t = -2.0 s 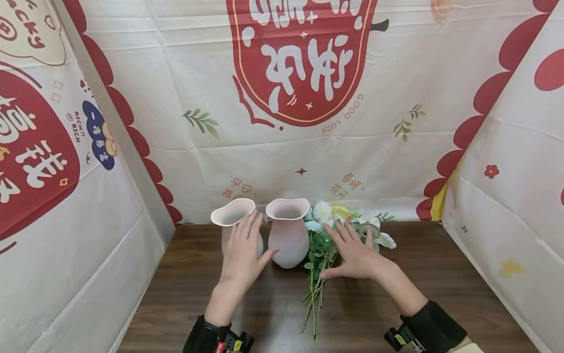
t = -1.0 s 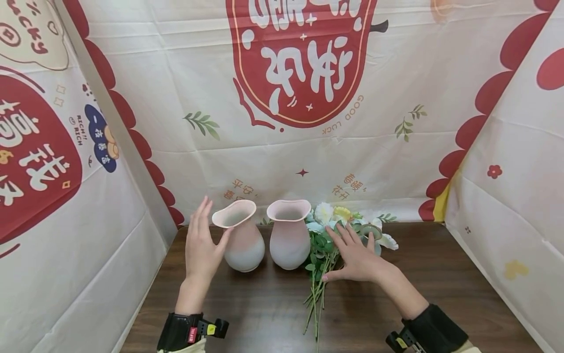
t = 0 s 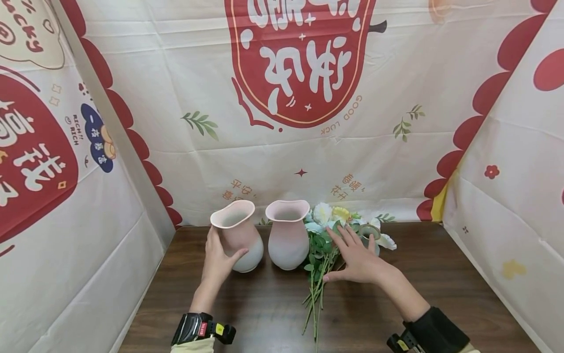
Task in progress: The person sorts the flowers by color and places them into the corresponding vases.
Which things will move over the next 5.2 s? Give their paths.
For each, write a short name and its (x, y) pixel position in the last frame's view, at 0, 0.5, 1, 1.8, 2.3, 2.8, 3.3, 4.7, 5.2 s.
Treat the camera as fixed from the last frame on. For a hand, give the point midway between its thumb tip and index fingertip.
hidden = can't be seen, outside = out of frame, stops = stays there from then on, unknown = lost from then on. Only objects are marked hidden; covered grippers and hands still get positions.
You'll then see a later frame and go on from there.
light blue flower stem: (318, 246) (318, 246) (318, 246) (318, 246) (318, 246) (316, 247) (317, 248) (318, 243) (324, 231)
right hand: (334, 251) (333, 249) (328, 247) (323, 254) (322, 264) (322, 271) (318, 278) (328, 265) (334, 251)

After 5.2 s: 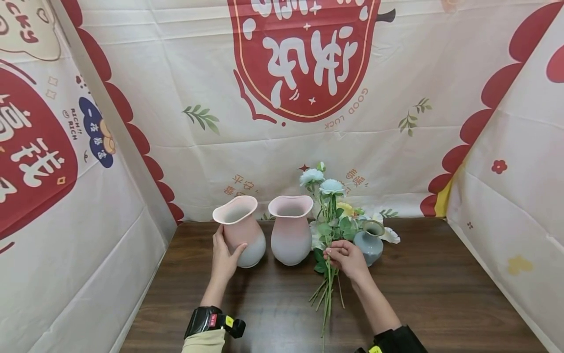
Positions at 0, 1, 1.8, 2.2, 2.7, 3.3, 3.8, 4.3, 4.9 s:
light blue flower stem: (328, 227) (346, 193) (391, 169) (410, 161) (419, 159) (413, 164) (408, 171) (398, 178) (387, 189)
right hand: (337, 248) (352, 220) (387, 201) (401, 193) (408, 191) (406, 196) (402, 201) (395, 206) (393, 219)

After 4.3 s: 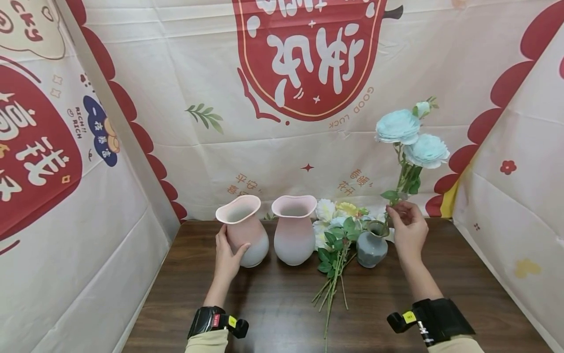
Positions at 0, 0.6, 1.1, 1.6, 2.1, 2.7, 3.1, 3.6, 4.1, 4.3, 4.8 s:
light blue flower stem: (405, 178) (393, 189) (385, 193) stops
right hand: (401, 207) (399, 219) (403, 222) (405, 223) (390, 234) (363, 253) (355, 268) (351, 276) (346, 279) (346, 279) (346, 274)

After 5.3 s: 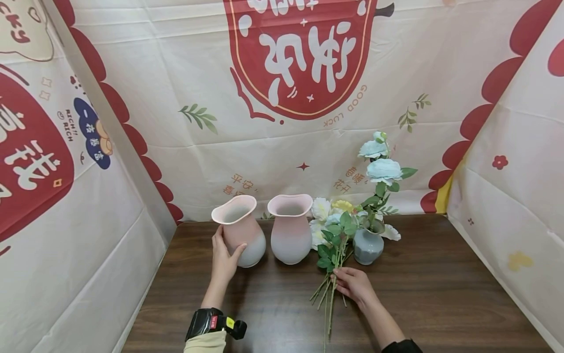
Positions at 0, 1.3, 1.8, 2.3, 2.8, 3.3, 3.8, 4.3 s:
light blue flower stem: (339, 244) (337, 239) (335, 235) (335, 229) (335, 223) (335, 214) (338, 207) (340, 201)
right hand: (342, 271) (343, 267) (341, 266) (342, 263) (341, 259) (342, 250) (346, 244) (347, 241)

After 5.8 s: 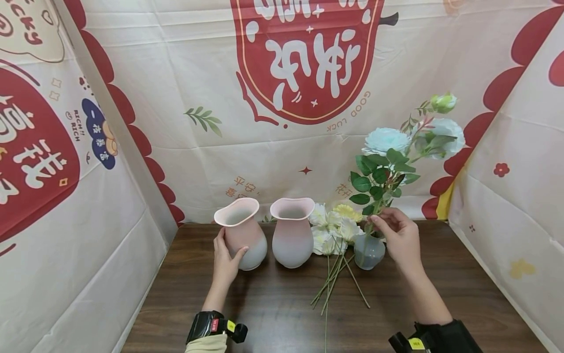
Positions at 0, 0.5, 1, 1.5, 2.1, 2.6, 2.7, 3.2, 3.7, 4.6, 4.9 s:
light blue flower stem: (389, 179) (406, 173) (414, 170) (412, 171) (406, 174) (402, 177) (401, 178) (395, 195) (403, 210) stops
right hand: (382, 216) (394, 209) (400, 204) (401, 201) (398, 202) (396, 204) (396, 204) (396, 215) (400, 223) (400, 231) (399, 235)

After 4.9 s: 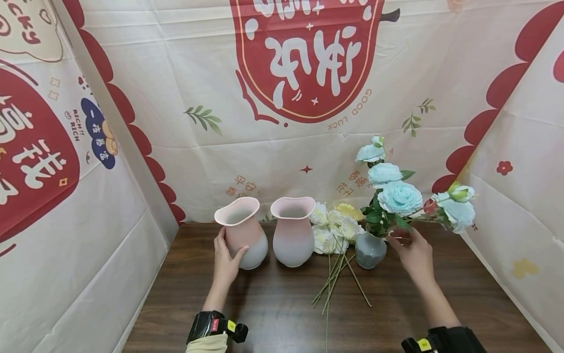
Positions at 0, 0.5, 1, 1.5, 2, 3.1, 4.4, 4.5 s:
right hand: (401, 234) (400, 240) (394, 246) (388, 251) (380, 255) (355, 257) (350, 256) (349, 257)

